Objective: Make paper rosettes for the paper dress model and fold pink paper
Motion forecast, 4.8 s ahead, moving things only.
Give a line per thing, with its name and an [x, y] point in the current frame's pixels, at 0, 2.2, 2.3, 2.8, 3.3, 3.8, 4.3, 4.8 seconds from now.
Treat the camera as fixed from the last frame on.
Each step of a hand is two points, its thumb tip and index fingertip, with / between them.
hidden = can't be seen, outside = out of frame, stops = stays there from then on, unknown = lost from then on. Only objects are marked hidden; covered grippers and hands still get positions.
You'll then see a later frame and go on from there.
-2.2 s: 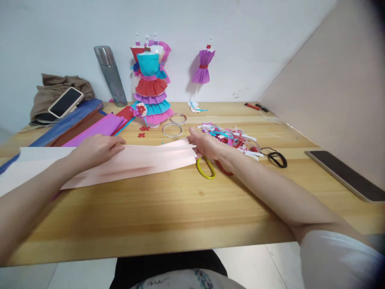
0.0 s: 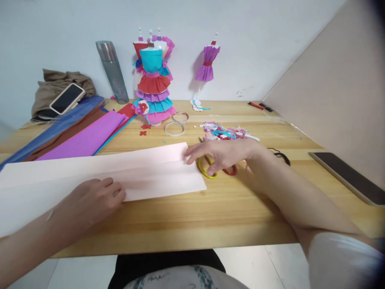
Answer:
long pale pink crepe paper sheet: [102, 175] [115, 195] [114, 192] [112, 180] [110, 189] [110, 193] [109, 195] [100, 175]
right hand: [208, 173]/[187, 167] [192, 184]/[186, 184] [187, 182]/[187, 182] [185, 160]/[184, 162] [180, 160]/[177, 158] [182, 150]/[175, 146] [185, 145]/[178, 141] [176, 193]/[170, 179]

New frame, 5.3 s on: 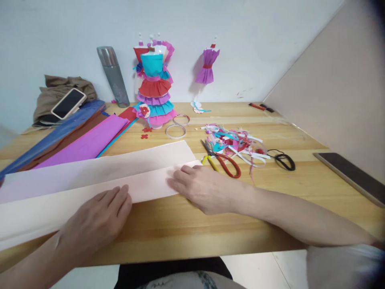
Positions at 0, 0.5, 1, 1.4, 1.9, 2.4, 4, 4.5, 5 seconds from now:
long pale pink crepe paper sheet: [99, 183] [105, 174] [104, 180] [99, 171] [103, 175] [99, 173] [99, 165] [95, 162] [84, 162]
left hand: [112, 204]/[127, 197] [93, 192]/[113, 185] unknown
right hand: [186, 193]/[174, 185] [189, 174]/[179, 177] [192, 156]/[179, 147] [191, 153]/[179, 150] [184, 150]/[186, 150] unknown

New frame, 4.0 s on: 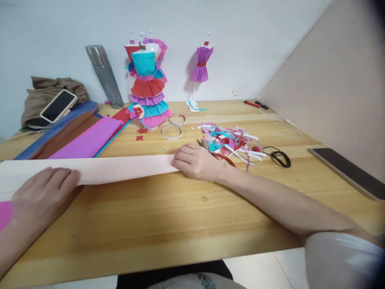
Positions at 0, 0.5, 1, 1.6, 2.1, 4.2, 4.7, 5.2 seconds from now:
long pale pink crepe paper sheet: [90, 171] [86, 168] [74, 168] [92, 172] [89, 172] [114, 171] [108, 172] [106, 169]
scissors with yellow and red handles: [214, 156] [214, 156] [214, 156] [214, 156] [214, 156] [217, 145] [210, 152] hidden
right hand: [175, 163]/[174, 164] [177, 158]/[174, 159] [174, 163]/[172, 164] [187, 148]/[182, 149] [184, 152]/[177, 149] [222, 149]/[216, 134] [201, 153]/[194, 149] unknown

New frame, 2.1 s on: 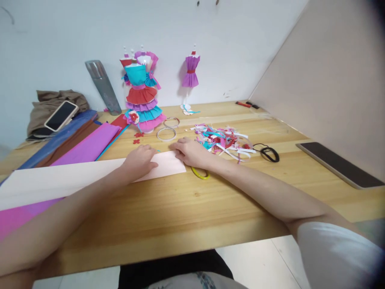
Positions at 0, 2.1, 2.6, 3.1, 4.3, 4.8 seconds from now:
long pale pink crepe paper sheet: [90, 174] [112, 172] [107, 172] [105, 170] [109, 169] [109, 171]
scissors with yellow and red handles: [202, 169] [205, 144] [196, 149] hidden [179, 156] [179, 157]
left hand: [154, 162]/[155, 156] [162, 135]/[157, 139] [157, 125]/[150, 132] [152, 122]/[146, 128] [156, 126]/[147, 134] [157, 129]/[149, 136]
right hand: [178, 153]/[172, 150] [210, 148]/[206, 134] [188, 152]/[184, 149] unknown

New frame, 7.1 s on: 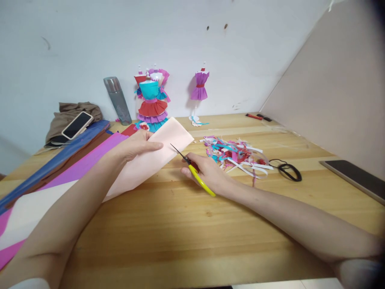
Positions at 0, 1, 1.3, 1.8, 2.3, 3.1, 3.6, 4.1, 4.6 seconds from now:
left hand: [166, 148]/[163, 149] [166, 149]/[163, 149] [166, 147]/[163, 149] [167, 139]/[160, 147] [166, 141]/[161, 146] [166, 140]/[162, 145] [172, 144]/[166, 150] stops

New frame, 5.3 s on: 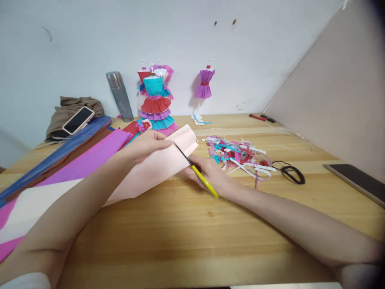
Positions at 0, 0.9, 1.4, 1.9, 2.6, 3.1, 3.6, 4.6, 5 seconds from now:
long pale pink crepe paper sheet: [123, 186] [124, 187] [125, 187] [125, 188] [113, 190] [85, 177] [78, 171] [65, 176] [65, 176]
scissors with yellow and red handles: [194, 168] [194, 167] [194, 167] [194, 167] [195, 168] [195, 167] [185, 191] [191, 179] [188, 183]
small pale pink paper piece: hidden hidden hidden hidden hidden [149, 177] [149, 177] [199, 138] [182, 128]
left hand: [177, 144]/[169, 150] [180, 146]/[173, 153] [178, 146]/[171, 152] [179, 148]/[173, 153] [160, 167]/[156, 166] [123, 138]/[123, 139] [127, 138]/[124, 138] [199, 131]/[196, 129] [185, 123]/[183, 120]
right hand: [179, 170]/[186, 171] [178, 168]/[186, 172] [179, 170]/[190, 172] [178, 169]/[189, 172] [182, 168]/[191, 176] [184, 166]/[193, 177] [179, 195]/[182, 187] [185, 182]/[185, 168] [185, 188]/[184, 175]

